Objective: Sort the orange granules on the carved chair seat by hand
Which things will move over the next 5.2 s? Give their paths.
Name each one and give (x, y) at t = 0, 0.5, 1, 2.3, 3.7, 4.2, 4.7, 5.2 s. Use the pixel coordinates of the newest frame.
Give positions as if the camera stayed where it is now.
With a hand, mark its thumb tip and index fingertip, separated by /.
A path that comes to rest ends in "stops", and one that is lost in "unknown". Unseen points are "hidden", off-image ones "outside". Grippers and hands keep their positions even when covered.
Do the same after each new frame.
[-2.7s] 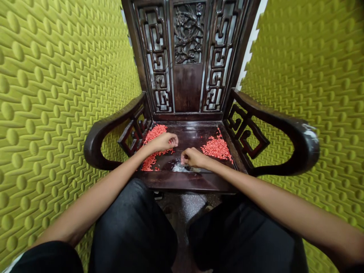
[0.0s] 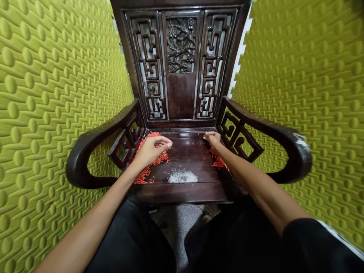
small orange granule: hidden hidden (187, 150) (185, 158) stops
left hand: (173, 146)/(172, 146) (183, 145)/(181, 143) (187, 151)/(185, 150) (187, 158)/(186, 155) (187, 158)/(183, 154) stops
right hand: (204, 128)/(204, 127) (183, 144)/(183, 141) (189, 148)/(190, 147) (191, 157)/(187, 153) (188, 158)/(186, 158) (188, 158)/(187, 159) (190, 158)/(187, 162) (186, 159)/(185, 157)

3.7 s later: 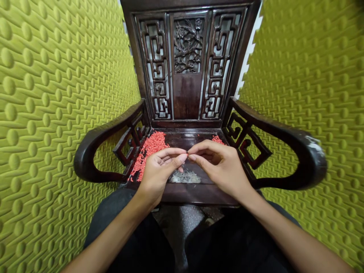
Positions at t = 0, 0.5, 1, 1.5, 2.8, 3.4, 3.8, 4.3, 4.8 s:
left hand: (189, 157)/(186, 152) (191, 158)/(185, 154) (191, 158)/(186, 156) (189, 157)/(185, 154) (170, 148)/(172, 148) (172, 164)/(169, 162) (170, 163)/(170, 162) (178, 155)/(179, 154) (185, 153)/(184, 151)
right hand: (190, 157)/(189, 156) (190, 156)/(189, 158) (192, 157)/(188, 160) (188, 157)/(187, 155) (221, 144)/(217, 143) (187, 176)/(184, 174) (189, 175)/(184, 177) (187, 165)/(184, 168) (189, 152)/(194, 151)

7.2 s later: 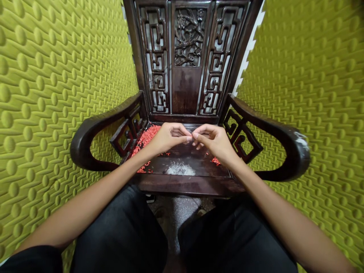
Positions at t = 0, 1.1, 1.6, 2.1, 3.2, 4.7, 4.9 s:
left hand: (193, 140)/(190, 138) (194, 138)/(190, 137) (193, 139)/(189, 139) (171, 146)/(170, 143) (166, 152)/(163, 153) (191, 144)/(186, 143) (191, 144)/(186, 143)
right hand: (190, 135)/(193, 137) (194, 136)/(194, 141) (190, 138)/(191, 141) (209, 151)/(208, 151) (184, 169)/(180, 170) (193, 142)/(194, 145) (193, 142)/(194, 146)

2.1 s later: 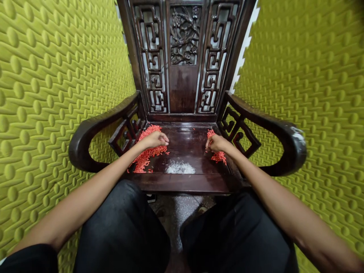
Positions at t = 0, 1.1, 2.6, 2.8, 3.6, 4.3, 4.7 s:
left hand: (171, 146)/(169, 143) (166, 152)/(163, 152) (190, 143)/(185, 142) (190, 142)/(185, 141) (190, 141)/(186, 143) stops
right hand: (208, 149)/(207, 149) (184, 168)/(180, 169) (192, 140)/(193, 144) (192, 140)/(193, 144) (190, 141)/(191, 143) stops

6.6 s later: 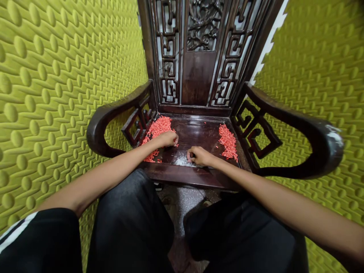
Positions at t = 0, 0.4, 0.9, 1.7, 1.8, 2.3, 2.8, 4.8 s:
small orange granule: hidden hidden (204, 129) (195, 130) (195, 131) (196, 130) (196, 130) hidden
left hand: (172, 145)/(175, 145) (173, 141)/(175, 143) (204, 133)/(202, 130) (199, 133)/(192, 130) (199, 134)/(193, 130) (199, 134)/(193, 130) (197, 131)/(194, 130) (178, 143)/(174, 141)
right hand: (191, 160)/(189, 161) (194, 154)/(190, 156) (193, 140)/(192, 142) (198, 127)/(198, 129) (198, 127)/(198, 130) (198, 129)/(198, 131) (201, 131)/(198, 134) (225, 140)/(223, 138)

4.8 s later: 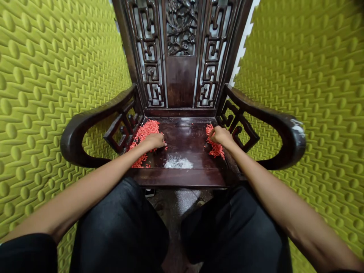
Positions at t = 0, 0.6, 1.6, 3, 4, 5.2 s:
small orange granule: hidden hidden hidden (185, 123) (183, 127) (185, 131)
left hand: (166, 146)/(162, 145) (167, 150)/(163, 149) (168, 141)/(168, 143) (184, 125)/(183, 122) (185, 121)/(182, 130) (188, 125)/(185, 136)
right hand: (211, 139)/(210, 137) (181, 162)/(179, 159) (185, 154)/(179, 158) (190, 120)/(192, 121) (187, 127)/(186, 128) (184, 133)/(187, 135)

